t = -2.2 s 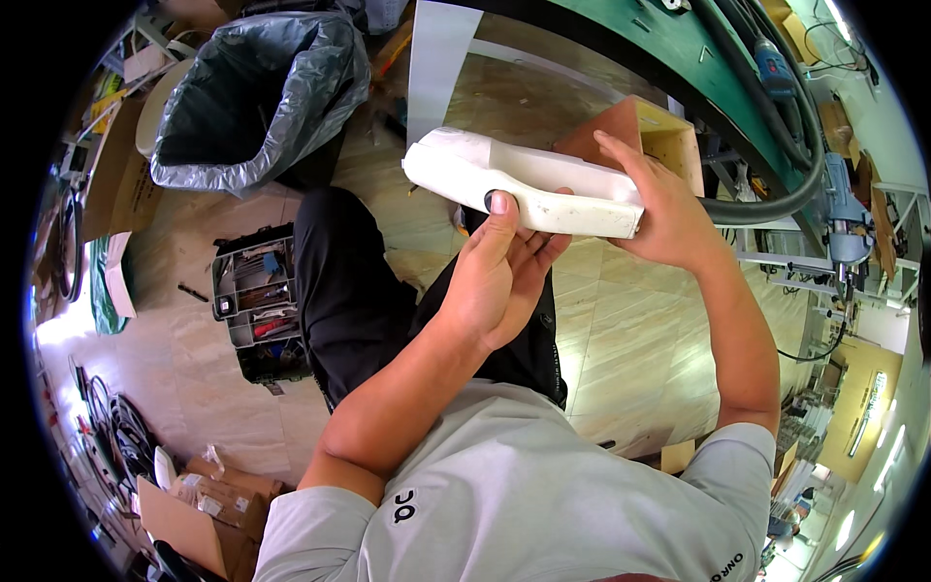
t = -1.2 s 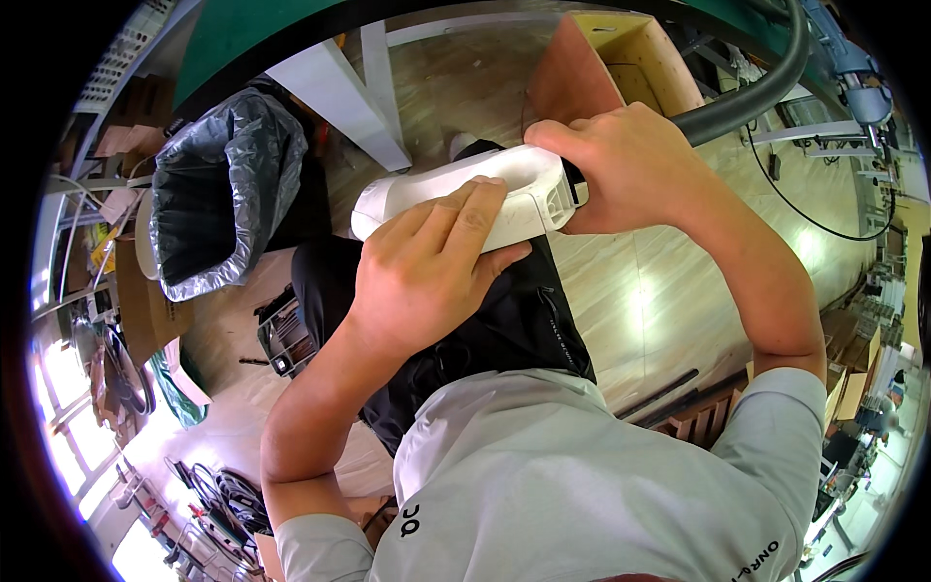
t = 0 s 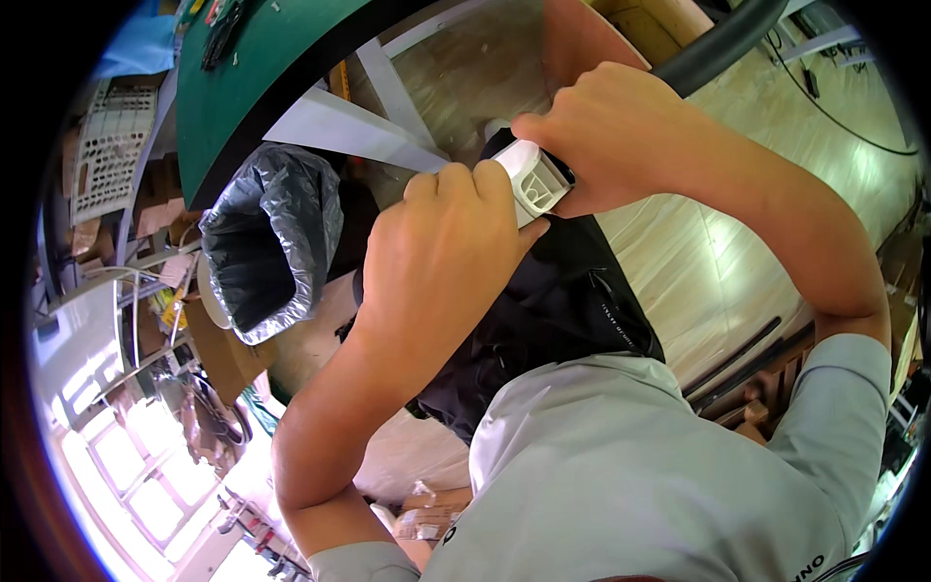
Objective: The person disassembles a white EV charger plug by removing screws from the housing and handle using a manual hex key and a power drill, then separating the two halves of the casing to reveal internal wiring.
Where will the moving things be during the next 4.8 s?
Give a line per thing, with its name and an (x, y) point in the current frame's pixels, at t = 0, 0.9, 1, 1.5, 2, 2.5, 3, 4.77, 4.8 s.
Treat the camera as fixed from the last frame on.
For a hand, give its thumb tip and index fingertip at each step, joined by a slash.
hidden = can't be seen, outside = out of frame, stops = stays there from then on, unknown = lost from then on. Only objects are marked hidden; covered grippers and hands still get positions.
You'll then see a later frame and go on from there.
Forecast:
white EV charger plug with black cable: (521, 183) (512, 229) (507, 229) (480, 246) (483, 274) (498, 304) (488, 309) (528, 293) (529, 290)
left hand: (518, 231)/(474, 208) (516, 253)/(464, 248) (516, 252)/(464, 244) (356, 305)/(392, 281) (403, 279)/(426, 252) (421, 322)/(436, 286) (441, 339)/(422, 298) (436, 326)/(447, 322) (433, 324)/(445, 318)
right hand: (564, 191)/(560, 143) (545, 224)/(533, 185) (543, 221)/(521, 180) (600, 200)/(508, 162) (586, 337)/(548, 240) (566, 375)/(582, 325) (571, 362)/(571, 330) (582, 351)/(585, 313) (582, 349)/(585, 313)

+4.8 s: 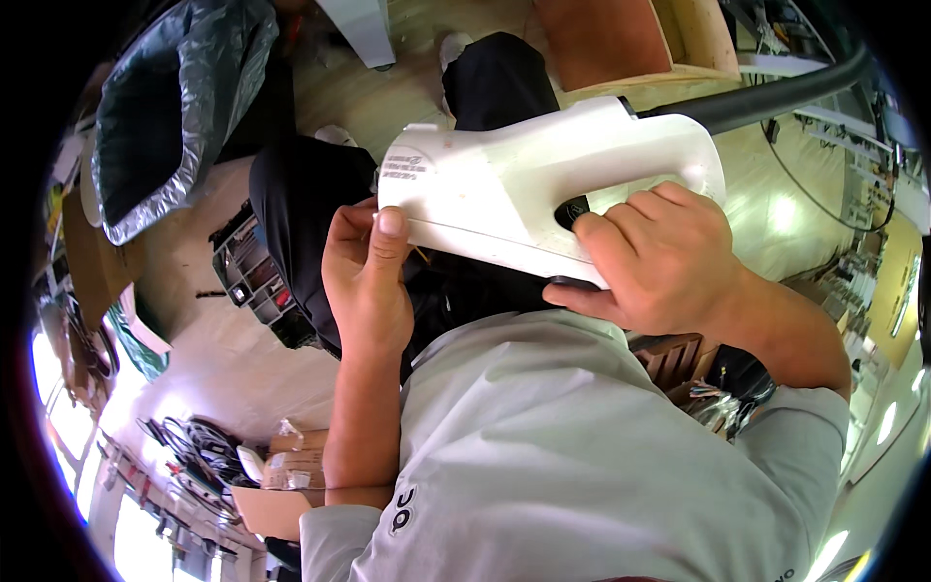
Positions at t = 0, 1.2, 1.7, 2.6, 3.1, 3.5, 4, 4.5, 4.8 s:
white EV charger plug with black cable: (535, 192) (441, 184) (548, 169) (544, 197) (524, 168) (504, 190) (517, 208) (514, 210) (570, 130)
left hand: (380, 212)/(388, 211) (315, 132)/(364, 129) (310, 188)/(355, 169) (359, 218)/(402, 211) (352, 196)/(384, 193) (356, 217)/(389, 203) (449, 260)/(408, 234) (439, 281)/(405, 229) (513, 371)/(412, 69)
right hand: (576, 282)/(606, 236) (717, 148)/(703, 120) (744, 65)/(722, 45) (734, 69)/(724, 62) (640, 294)/(704, 158) (599, 297)/(688, 236) (609, 312)/(692, 248) (628, 299)/(694, 243) (797, 449)/(828, 280)

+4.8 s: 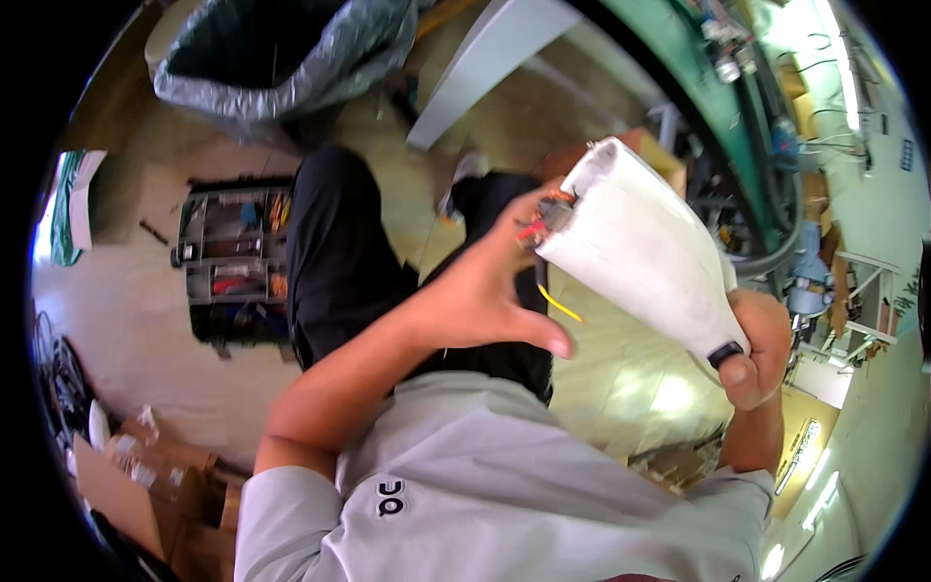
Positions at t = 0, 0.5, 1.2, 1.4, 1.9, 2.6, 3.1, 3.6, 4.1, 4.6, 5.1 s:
white EV charger plug with black cable: (640, 250) (869, 414) (734, 566) (718, 558) (688, 528) (649, 500) (650, 496) (649, 495) (632, 475) (626, 468) (622, 458)
left hand: (569, 356)/(567, 188) (825, 498)/(889, 362) (688, 560)/(761, 544) (657, 563)/(737, 544) (705, 508)/(675, 522) (659, 520)/(629, 497) (659, 516)/(629, 501) (659, 518)/(628, 500) (635, 500)/(607, 481) (626, 493)/(603, 477) (626, 486)/(597, 463)
right hand: (720, 369)/(720, 338) (860, 516)/(873, 446) outside/(740, 575) outside/(715, 577) (640, 567)/(665, 562) (584, 534)/(662, 523) (577, 533)/(662, 522) (576, 533)/(661, 521) (642, 539)/(670, 513) (665, 494)/(660, 470) (648, 469)/(640, 459)

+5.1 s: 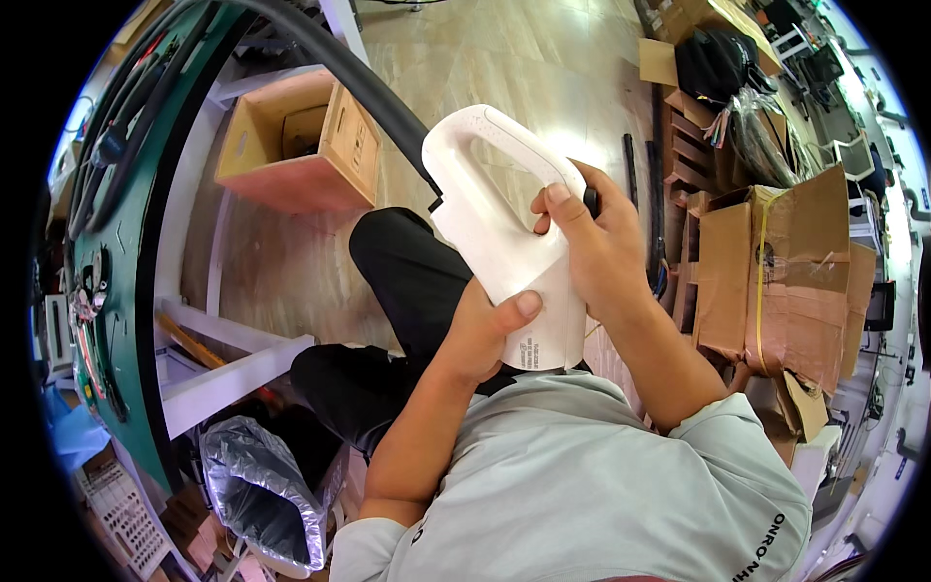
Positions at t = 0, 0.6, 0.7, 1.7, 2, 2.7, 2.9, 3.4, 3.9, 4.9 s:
white EV charger plug with black cable: (516, 244) (496, 248) (493, 247) (572, 224) (559, 239) (550, 252) (561, 257) hidden hidden hidden
left hand: (534, 295)/(546, 249) (524, 301)/(536, 252) (522, 300)/(535, 251) (552, 218)/(584, 189) (535, 224)/(573, 198) (546, 265)/(577, 219) (544, 248)/(582, 209) unknown
right hand: (547, 187)/(546, 170) (521, 177)/(521, 163) (517, 174)/(518, 162) (597, 361)/(648, 241) (612, 345)/(638, 235) (631, 345)/(632, 238) (620, 348)/(638, 242) unknown

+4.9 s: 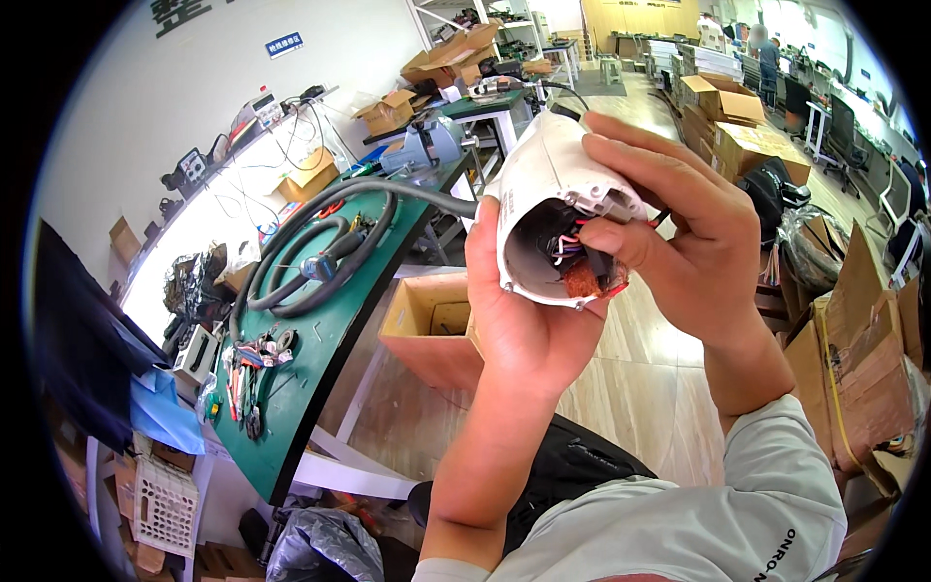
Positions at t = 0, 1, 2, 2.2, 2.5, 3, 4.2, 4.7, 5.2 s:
white EV charger plug with black cable: (560, 207) (598, 194) (593, 213) (602, 231) (632, 249) (659, 237) (648, 265) (626, 316) (625, 332)
left hand: (468, 204)/(554, 163) (520, 187)/(595, 156) (510, 213)/(589, 179) (528, 225)/(605, 198) (586, 232)/(633, 214) (641, 209)/(670, 208) (632, 250)/(660, 251) (644, 337)/(640, 330) (648, 365)/(626, 354)
right hand: (589, 233)/(598, 146) (645, 184)/(656, 152) (633, 223)/(657, 179) (642, 262)/(673, 212) (707, 276)/(702, 232) (747, 246)/(730, 217) (735, 278)/(714, 256) (714, 263)/(697, 254) (417, 241)/(394, 233)

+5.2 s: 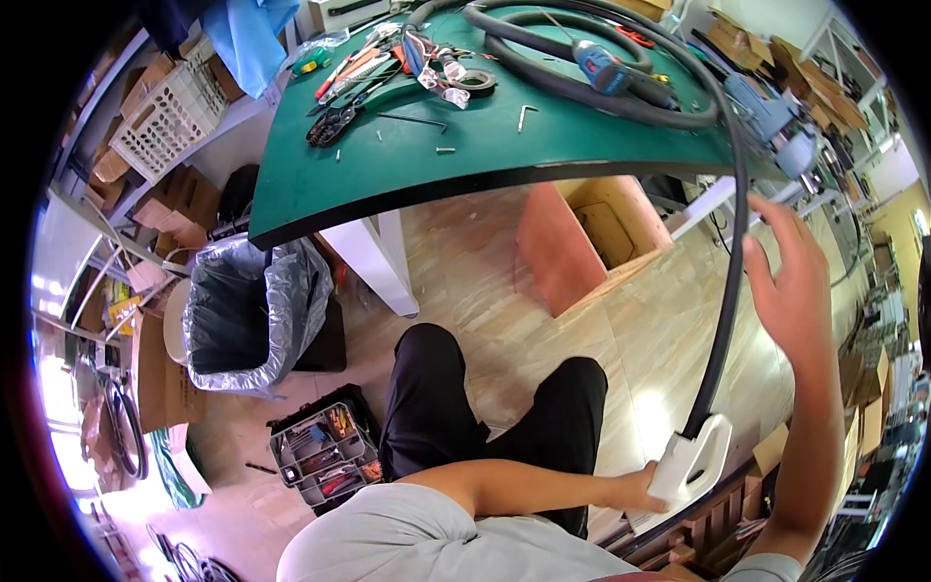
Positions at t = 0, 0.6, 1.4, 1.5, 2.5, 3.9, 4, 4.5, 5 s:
white EV charger plug with black cable: (689, 466) (698, 502) (737, 491) (745, 499) (790, 512) (784, 513) (782, 511) (775, 510) (772, 511)
blue cordless drill with long bit: (602, 68) (604, 72) outside outside outside outside outside outside outside
left hand: (667, 510)/(665, 468) (676, 539)/(673, 498) (737, 509)/(730, 512) (748, 510)/(742, 514) (809, 502)/(802, 508) (803, 503)/(795, 509) (800, 504)/(792, 509) (791, 512)/(785, 505) (783, 514)/(774, 512)
right hand: (762, 240)/(758, 196) (620, 89)/(604, 49) outside outside outside outside outside outside outside

